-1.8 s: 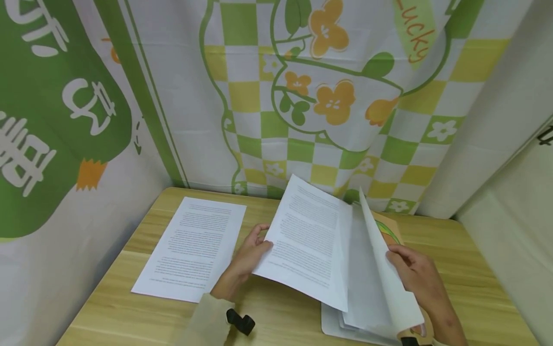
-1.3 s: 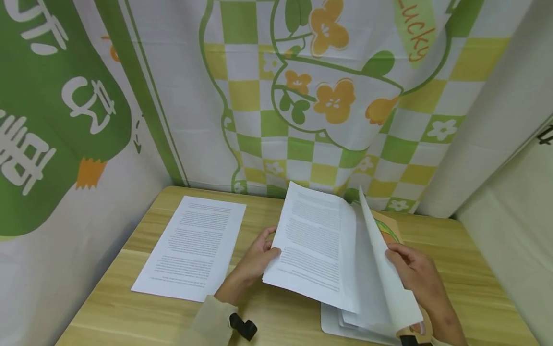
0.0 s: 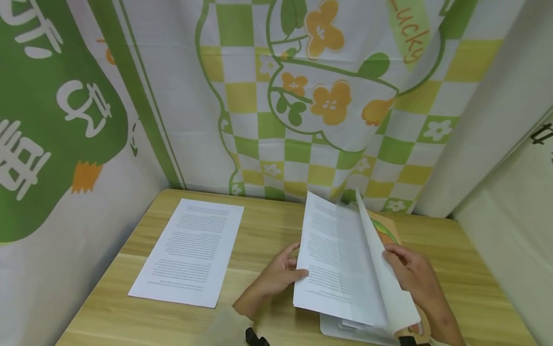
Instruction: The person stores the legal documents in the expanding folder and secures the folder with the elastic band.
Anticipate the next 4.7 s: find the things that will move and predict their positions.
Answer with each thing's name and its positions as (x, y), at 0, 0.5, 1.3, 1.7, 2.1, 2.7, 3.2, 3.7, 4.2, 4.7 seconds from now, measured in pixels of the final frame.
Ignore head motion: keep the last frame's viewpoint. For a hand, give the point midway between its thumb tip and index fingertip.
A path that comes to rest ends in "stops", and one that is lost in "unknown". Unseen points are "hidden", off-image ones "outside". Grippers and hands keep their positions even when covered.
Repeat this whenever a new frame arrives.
printed white document: (337, 259) (344, 261) (351, 264) (354, 264) (356, 264) (359, 265) stops
left hand: (310, 256) (318, 257) (327, 259) (333, 259) (336, 260) (338, 260) (338, 261) (338, 259) (338, 263) (340, 265)

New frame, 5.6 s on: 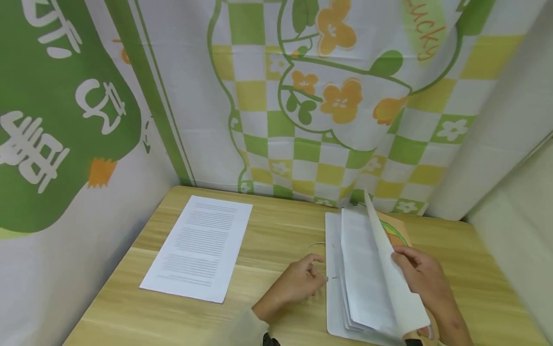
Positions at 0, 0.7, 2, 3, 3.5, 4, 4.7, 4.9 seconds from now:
left hand: (327, 266) (239, 255) (174, 261) (175, 267) stops

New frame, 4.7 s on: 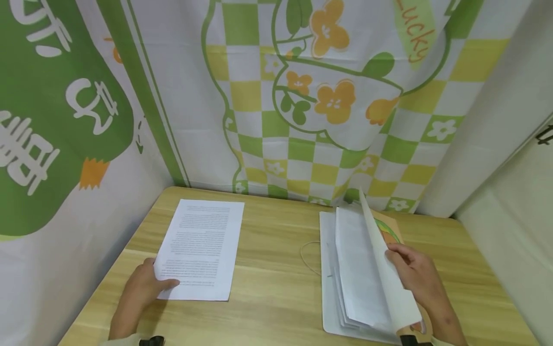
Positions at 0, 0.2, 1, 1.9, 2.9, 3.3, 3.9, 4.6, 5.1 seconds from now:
printed white document: (199, 248) (199, 248) (201, 247) (201, 246) (199, 246) (200, 247) (205, 249) (209, 248) (211, 247)
left hand: (174, 270) (174, 270) (177, 264) (177, 260) (174, 258) (173, 257) (178, 257) (179, 256) (180, 253)

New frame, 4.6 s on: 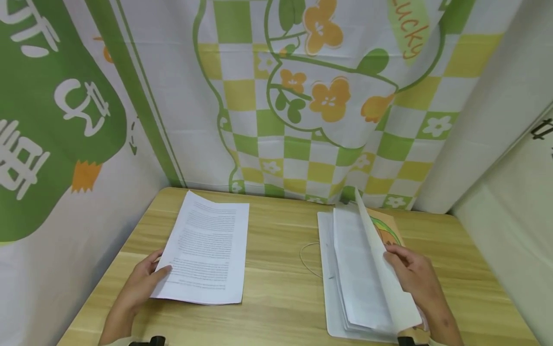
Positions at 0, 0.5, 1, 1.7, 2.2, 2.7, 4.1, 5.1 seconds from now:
printed white document: (206, 249) (208, 248) (209, 244) (219, 242) (232, 241) (254, 245) (289, 251) (290, 242)
left hand: (175, 257) (176, 254) (179, 251) (191, 250) (202, 250) (224, 255) (258, 255) (257, 248)
right hand: (385, 247) (386, 247) (384, 247) (383, 248) (384, 248) (383, 248) (373, 247) (371, 246)

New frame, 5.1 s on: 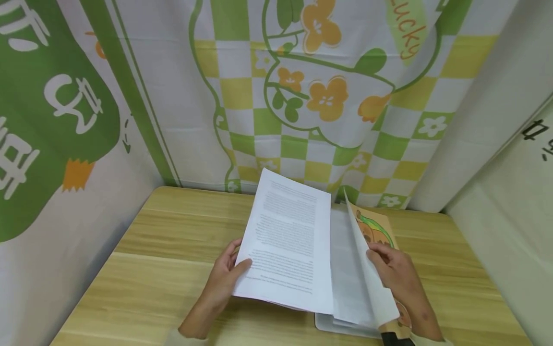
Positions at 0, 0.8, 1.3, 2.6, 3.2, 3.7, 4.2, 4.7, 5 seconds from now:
printed white document: (287, 241) (298, 251) (301, 254) (319, 254) (333, 255) (341, 257) (344, 257) stops
left hand: (254, 248) (266, 253) (271, 254) (292, 251) (309, 253) (322, 256) stops

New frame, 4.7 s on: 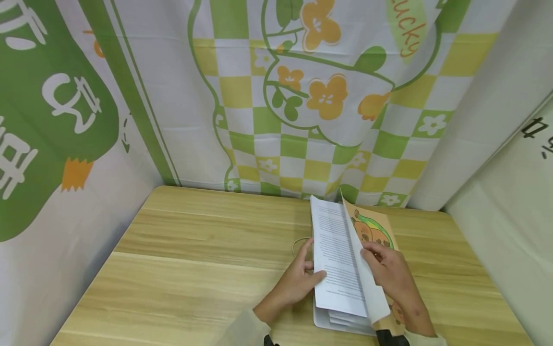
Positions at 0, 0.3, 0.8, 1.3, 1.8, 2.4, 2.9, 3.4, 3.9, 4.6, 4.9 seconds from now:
left hand: (322, 252) (324, 253) (330, 255) (336, 256) (338, 256) (338, 256) (337, 259) (334, 261) (330, 270) (313, 264) (311, 266)
right hand: (362, 246) (363, 245) (362, 245) (361, 246) (361, 246) (360, 246) (355, 250) (350, 252) (343, 258) (335, 266) (338, 272)

